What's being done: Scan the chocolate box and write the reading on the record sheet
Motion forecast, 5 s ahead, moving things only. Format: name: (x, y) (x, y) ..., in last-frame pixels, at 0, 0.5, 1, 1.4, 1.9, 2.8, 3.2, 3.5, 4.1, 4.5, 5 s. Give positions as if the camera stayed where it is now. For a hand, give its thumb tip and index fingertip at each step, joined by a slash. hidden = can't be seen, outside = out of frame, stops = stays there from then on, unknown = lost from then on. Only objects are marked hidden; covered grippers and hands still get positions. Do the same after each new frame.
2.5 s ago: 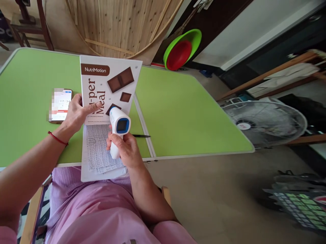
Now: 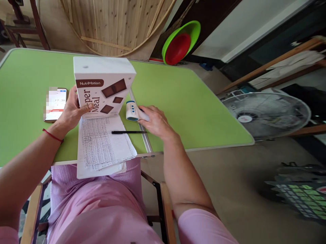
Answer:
black pen: (128, 132) (128, 132) (131, 130) (144, 116) (133, 120) stops
left hand: (97, 106)/(90, 81) (97, 107)/(93, 86) (96, 113)/(85, 92) (101, 133)/(103, 127) (99, 137)/(104, 127) stops
right hand: (137, 120)/(136, 108) (137, 121)/(134, 115) (137, 131)/(134, 131) (124, 119)/(122, 118) (115, 122)/(117, 123) (114, 121)/(116, 125) (114, 122)/(117, 126) stops

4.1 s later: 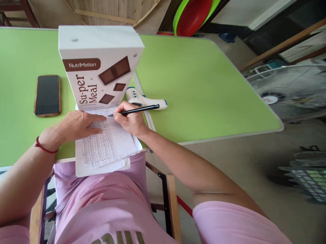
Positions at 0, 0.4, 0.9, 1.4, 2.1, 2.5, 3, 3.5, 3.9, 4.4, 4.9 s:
black pen: (134, 110) (135, 110) (135, 111) (138, 109) (139, 109) (136, 110) (136, 110) (136, 110) (148, 111) (125, 124) (138, 120)
left hand: (97, 130)/(102, 120) (97, 130)/(102, 120) (98, 130)/(103, 120) (98, 129)/(102, 120) (99, 128)/(102, 120) (98, 129)/(102, 119) (98, 129)/(103, 119) (98, 129)/(103, 119) (98, 129)/(103, 120) (82, 90)/(71, 101) (97, 106)/(80, 81)
right hand: (115, 113)/(118, 117) (116, 112)/(119, 116) (115, 113)/(119, 117) (118, 111)/(121, 116) (118, 111)/(121, 116) (116, 112)/(119, 116) (117, 112)/(120, 116) (117, 112)/(120, 116) (124, 108)/(125, 109) (140, 120)/(133, 120) (142, 109)/(139, 97)

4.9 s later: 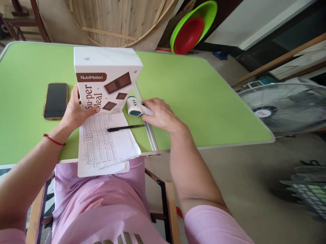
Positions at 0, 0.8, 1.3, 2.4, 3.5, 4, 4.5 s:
white and blue infrared thermometer: (138, 108) (125, 123) (122, 123) (121, 125) (137, 106) (142, 107) (142, 107)
black pen: (126, 127) (126, 127) (126, 127) (126, 127) (126, 127) (126, 127) (147, 108)
left hand: (101, 111)/(87, 89) (98, 101)/(95, 96) (101, 105)/(89, 94) (101, 107)/(93, 94) unknown
right hand: (142, 116)/(139, 105) (116, 135)/(113, 133) (111, 135)/(110, 132) (112, 136)/(111, 134) (138, 115)/(136, 103) (135, 120)/(131, 116) (134, 124)/(135, 124)

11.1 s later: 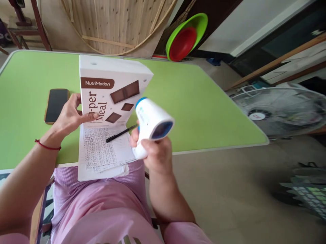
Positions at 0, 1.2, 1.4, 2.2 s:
white NutriMotion chocolate box: hidden (112, 101) (112, 101) (104, 78)
white and blue infrared thermometer: (151, 125) (122, 141) (122, 140) (148, 108)
right hand: (138, 138)/(136, 133) (115, 153)/(110, 150) (115, 153)/(111, 151) (140, 124)/(143, 111)

